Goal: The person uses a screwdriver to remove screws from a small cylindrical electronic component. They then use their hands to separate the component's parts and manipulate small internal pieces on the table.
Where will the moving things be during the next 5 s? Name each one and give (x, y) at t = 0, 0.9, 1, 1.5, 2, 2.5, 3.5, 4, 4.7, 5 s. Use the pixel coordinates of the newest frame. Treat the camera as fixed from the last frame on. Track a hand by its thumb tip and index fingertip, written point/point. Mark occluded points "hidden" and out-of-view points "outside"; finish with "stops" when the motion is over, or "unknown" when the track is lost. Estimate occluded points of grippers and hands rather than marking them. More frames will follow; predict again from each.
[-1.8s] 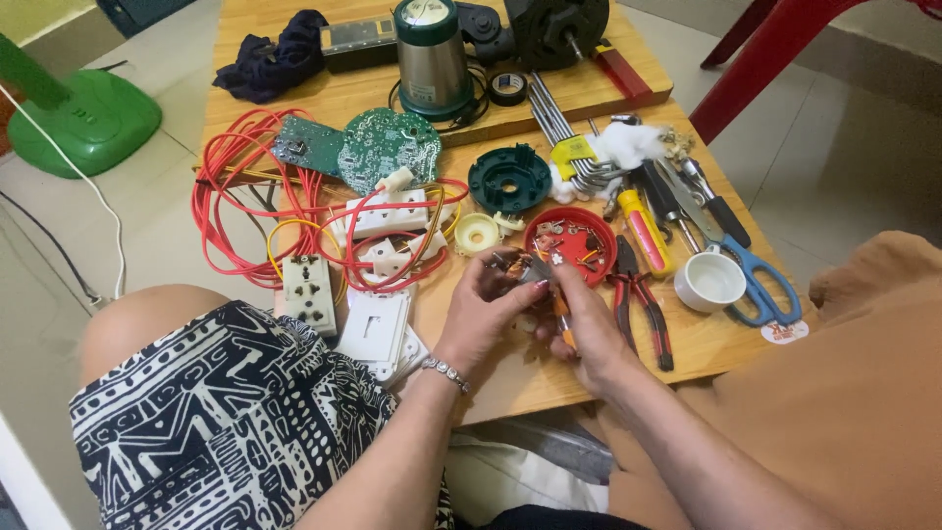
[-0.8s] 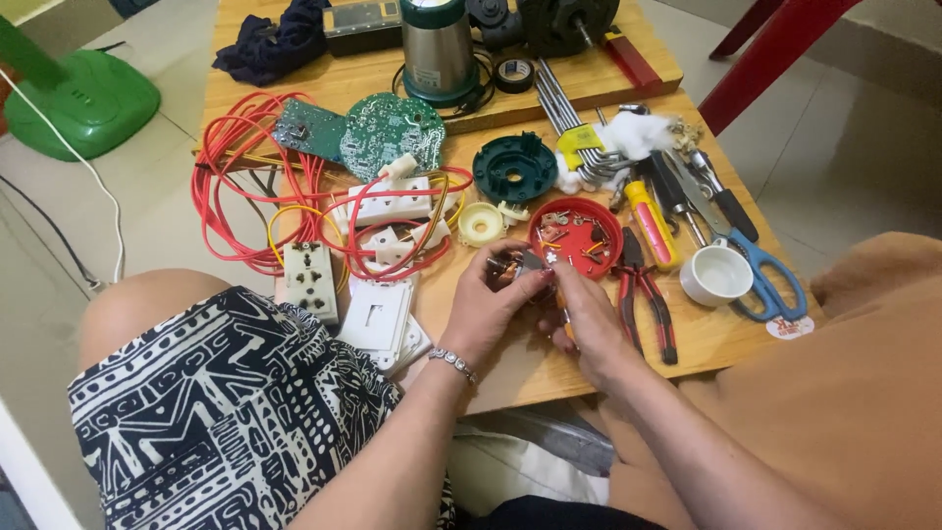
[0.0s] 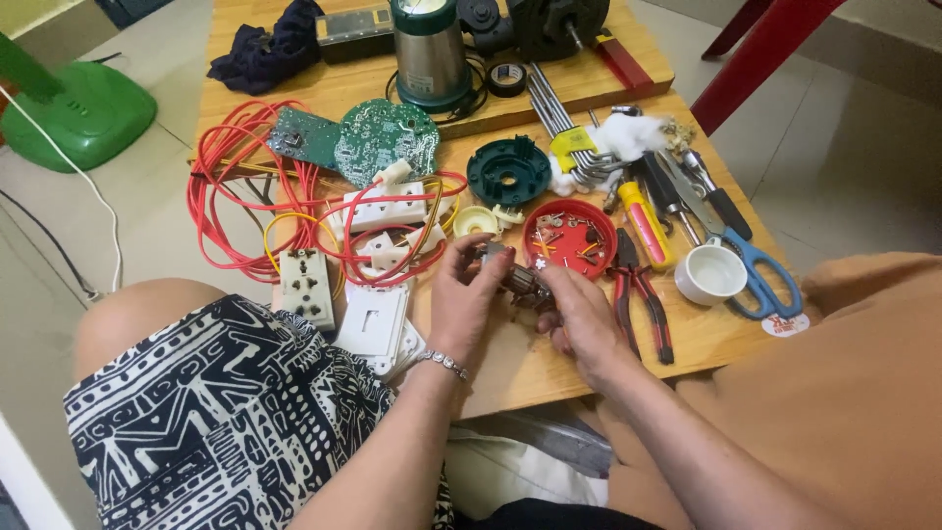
orange screwdriver: (555, 307) (532, 286) (532, 286) (545, 279) (522, 300) (544, 294) (540, 292) (542, 294) (539, 286) (538, 282)
cylindrical motor stator with copper coils: (495, 264) (460, 269) (460, 269) (466, 261) (474, 251) (503, 264) (494, 267) (497, 272) (498, 268) (491, 263)
motor rotor with metal bracket: (523, 283) (504, 295) (504, 293) (501, 292) hidden hidden (432, 279) stops
left hand: (519, 254)/(495, 238) (483, 237)/(461, 240) (483, 237)/(460, 238) (497, 238)/(462, 229) (520, 245)/(478, 221) (549, 269)/(510, 233) (545, 272)/(500, 238) (549, 284)/(505, 243) (461, 239)/(495, 256) (455, 240)/(496, 254)
right hand: (542, 264)/(532, 280) (501, 321)/(526, 282) (504, 322)/(523, 280) (527, 301)/(533, 293) (508, 329)/(506, 285) (527, 307)/(536, 279) stops

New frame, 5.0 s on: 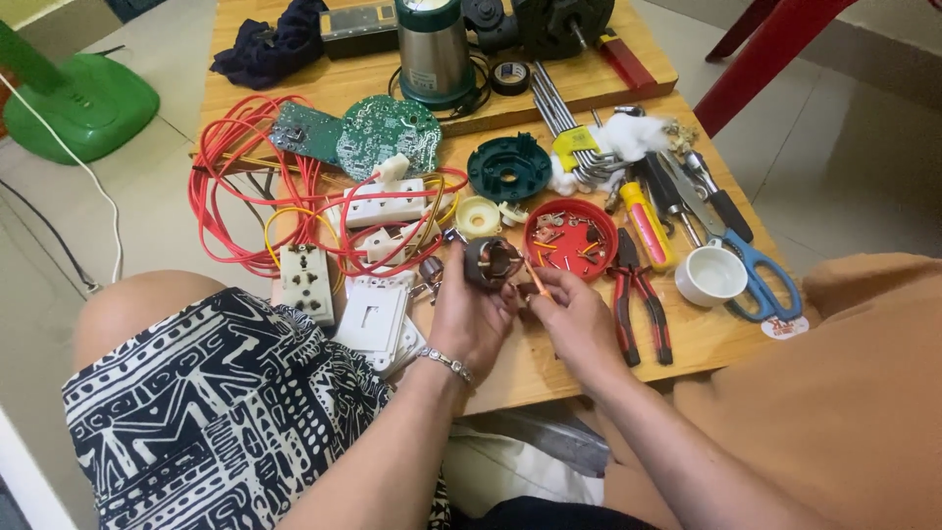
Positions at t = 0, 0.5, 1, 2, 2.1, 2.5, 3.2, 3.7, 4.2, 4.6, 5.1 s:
orange screwdriver: (537, 281) (550, 266) (554, 266) (580, 262) (582, 264) (595, 263) (618, 307) (616, 314) (605, 304) stops
cylindrical motor stator with copper coils: (490, 262) (510, 262) (497, 262) (492, 244) (493, 248) (483, 251) (471, 263) stops
left hand: (454, 239)/(496, 252) (540, 279)/(503, 237) (515, 283)/(493, 233) (485, 271)/(487, 226) (483, 271)/(489, 228) (484, 277)/(492, 250) (515, 334)/(518, 307) (514, 328)/(515, 303) (516, 322)/(519, 317) (519, 320)/(519, 321) (530, 314)/(538, 297)
right hand: (531, 305)/(534, 277) (549, 290)/(548, 265) (550, 291)/(550, 265) (574, 285)/(577, 261) (577, 285)/(580, 261) (596, 283)/(598, 259) (607, 307)/(623, 260) (602, 312)/(604, 276) (600, 310)/(599, 278) (596, 307)/(602, 273) (594, 293)/(612, 252)

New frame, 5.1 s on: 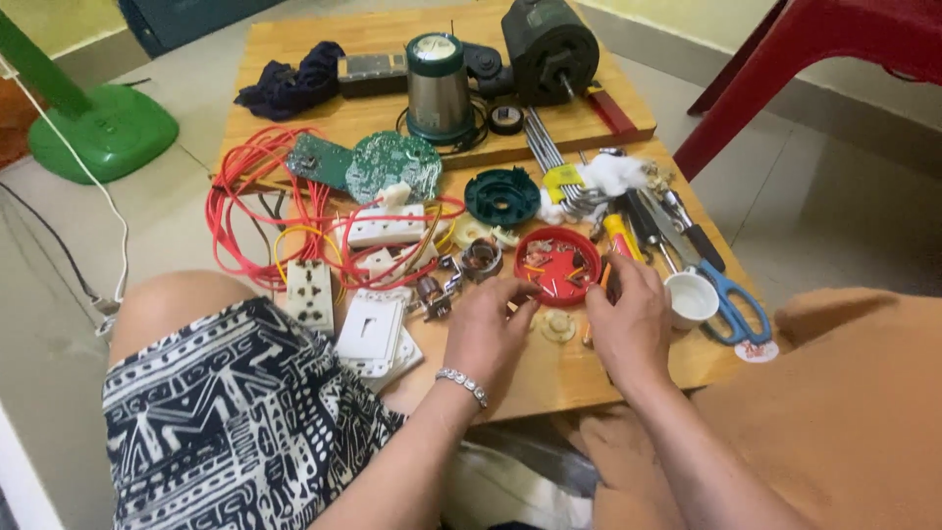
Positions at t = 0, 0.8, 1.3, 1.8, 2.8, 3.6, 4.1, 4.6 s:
large white cotton wad: (614, 174) (614, 174) (614, 174) (603, 171) (601, 166) (630, 167) (628, 230) (628, 230)
small white cotton tuft: hidden hidden hidden hidden hidden (663, 193) (598, 281) (566, 328)
left hand: (532, 307)/(540, 293) (558, 270)/(567, 257) (564, 244)/(573, 228) (574, 215)/(594, 192) (579, 224)/(587, 216) (597, 226)/(602, 200) (593, 273)/(586, 268) (559, 335)/(552, 312)
right hand: (592, 292)/(609, 256) (588, 233)/(600, 211) (601, 222)/(609, 210) (605, 226)/(605, 214) (612, 217)/(608, 212) (686, 186)/(683, 186) (606, 274)/(603, 269) (579, 347)/(579, 324)

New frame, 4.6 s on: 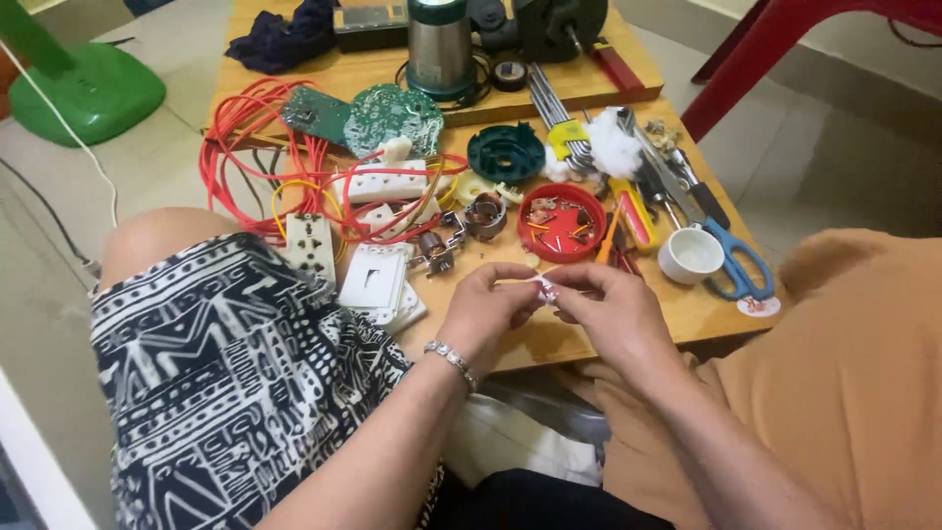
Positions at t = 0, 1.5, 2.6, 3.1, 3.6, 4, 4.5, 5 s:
small white cotton tuft: (542, 286) (547, 294) (521, 298) (514, 300) (516, 298) (517, 296) (517, 303) (510, 308)
left hand: (536, 293)/(529, 274) (509, 312)/(497, 294) (518, 306)/(509, 285) (509, 292)/(505, 290) (515, 296)/(508, 290) (518, 306)/(509, 290) (522, 309)/(517, 294) (515, 296)/(510, 281)
right hand: (555, 300)/(553, 280) (558, 297)/(555, 284) (529, 301)/(530, 292) (521, 306)/(518, 291) (525, 306)/(522, 298) (523, 309)/(523, 300) (517, 315)/(521, 313) (517, 305)/(514, 302)

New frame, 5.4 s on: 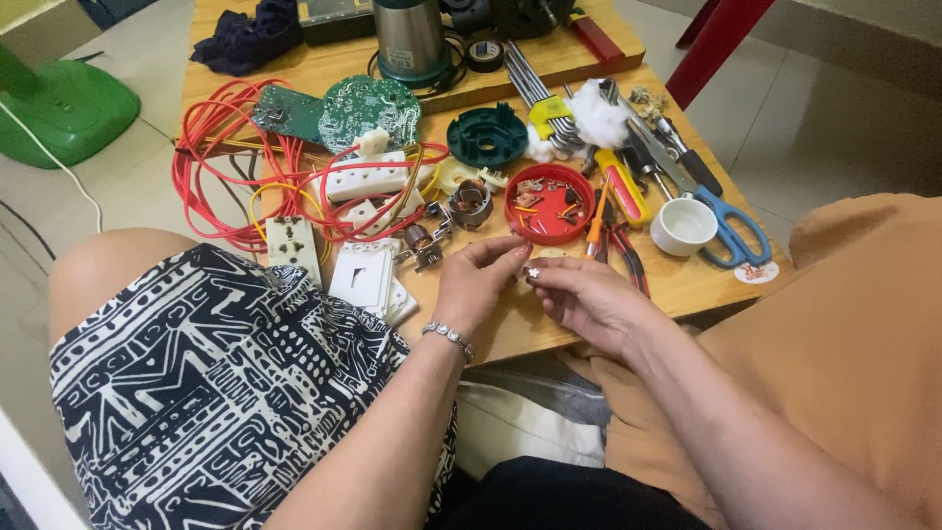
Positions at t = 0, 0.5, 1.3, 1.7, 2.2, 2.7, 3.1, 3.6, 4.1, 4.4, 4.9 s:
small white cotton tuft: (527, 271) (533, 255) (524, 261) (524, 259) (532, 256) (531, 254) (540, 255) (535, 259) (532, 265) (536, 259) (539, 249)
right hand: (530, 274)/(529, 265) (537, 261)/(539, 249) (535, 280)/(530, 267) (537, 273)/(533, 257) (539, 267)/(537, 254) (540, 265)/(538, 252) (546, 259)/(541, 251) (540, 268)/(539, 249) (535, 270)/(539, 263) (540, 257)/(538, 254) (547, 251)/(545, 247)

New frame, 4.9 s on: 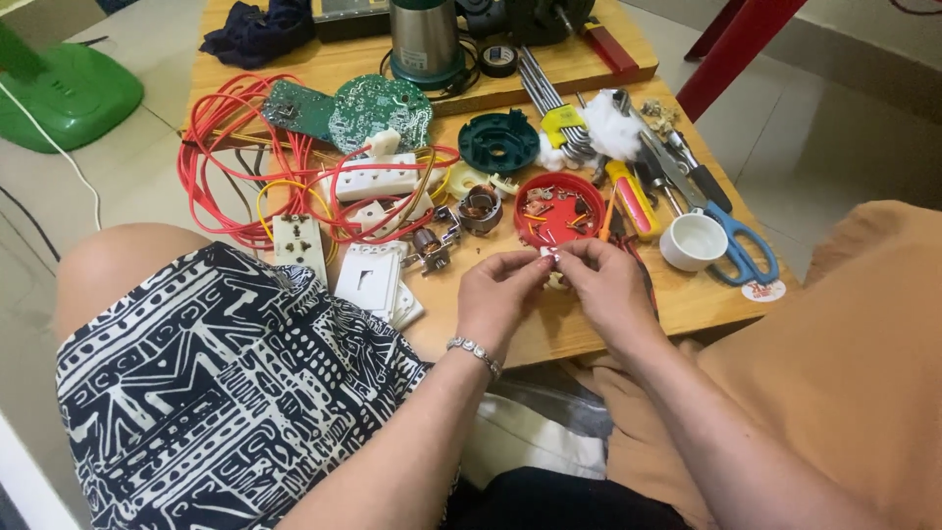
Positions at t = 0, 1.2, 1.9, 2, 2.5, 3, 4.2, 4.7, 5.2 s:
left hand: (548, 263)/(535, 259) (537, 252)/(529, 245) (538, 253)/(528, 246) (538, 254)/(529, 249) (536, 251)/(528, 249) (536, 250)/(525, 248) (542, 259)/(527, 253) (543, 255)/(532, 257) (530, 251)/(525, 253)

